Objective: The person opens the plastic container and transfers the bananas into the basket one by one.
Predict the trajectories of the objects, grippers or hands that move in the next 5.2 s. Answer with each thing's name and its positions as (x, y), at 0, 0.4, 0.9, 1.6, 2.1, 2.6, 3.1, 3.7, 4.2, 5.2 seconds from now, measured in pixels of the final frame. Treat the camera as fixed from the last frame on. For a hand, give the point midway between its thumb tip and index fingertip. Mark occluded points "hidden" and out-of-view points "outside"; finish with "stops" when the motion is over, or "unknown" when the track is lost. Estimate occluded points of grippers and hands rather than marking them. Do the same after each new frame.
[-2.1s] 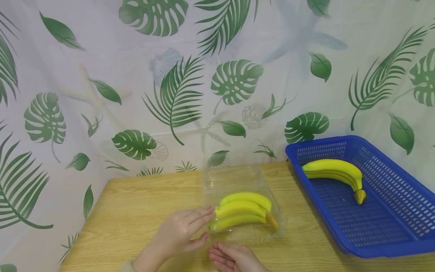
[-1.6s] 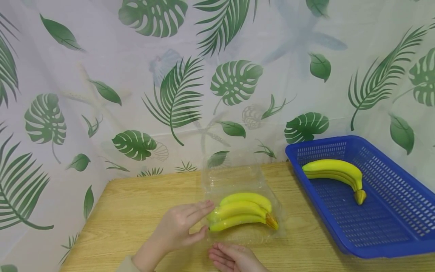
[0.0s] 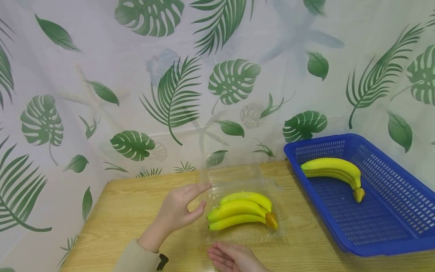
left hand: (216, 188) (215, 181) (213, 175) (211, 168) (210, 163) stops
right hand: (221, 236) (220, 235) (220, 236) (222, 234) (222, 236) (223, 239) (221, 243) (226, 237) (229, 229) (255, 209)

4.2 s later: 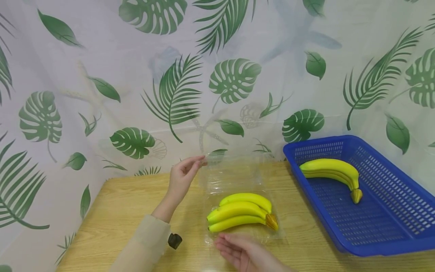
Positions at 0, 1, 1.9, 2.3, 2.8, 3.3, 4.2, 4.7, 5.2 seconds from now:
right hand: (227, 227) (253, 207) (277, 197) (285, 196) (288, 199) (285, 203) (281, 206) (275, 206) (274, 210)

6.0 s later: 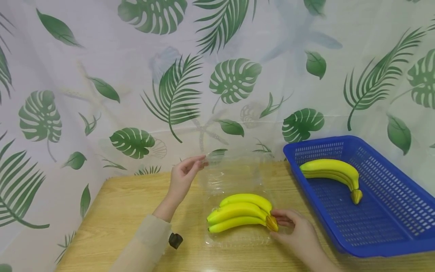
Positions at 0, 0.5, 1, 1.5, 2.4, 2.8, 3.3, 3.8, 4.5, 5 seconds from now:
bunch of yellow bananas: (242, 212) (240, 212) (238, 213) (235, 214) (231, 214) (232, 217) (235, 221) (244, 222) (253, 212) (271, 203)
right hand: (273, 216) (270, 212) (268, 214) (265, 214) (261, 202) (259, 200) (258, 196) (257, 191) (267, 180) (284, 168)

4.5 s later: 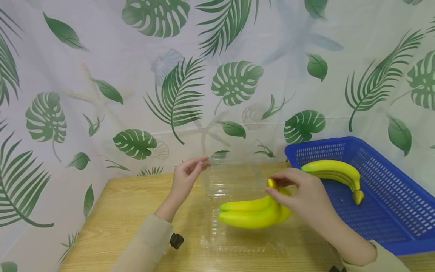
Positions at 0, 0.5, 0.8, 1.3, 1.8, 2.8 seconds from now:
bunch of yellow bananas: (256, 213) (274, 204) (284, 195) (305, 183) (327, 178) (357, 176)
right hand: (269, 181) (286, 169) (297, 161) (319, 147) (343, 140) (374, 136)

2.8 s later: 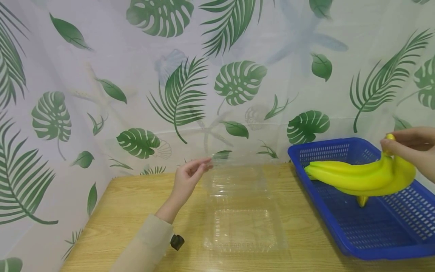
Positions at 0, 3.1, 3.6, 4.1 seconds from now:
bunch of yellow bananas: (362, 178) hidden (343, 195) (343, 195)

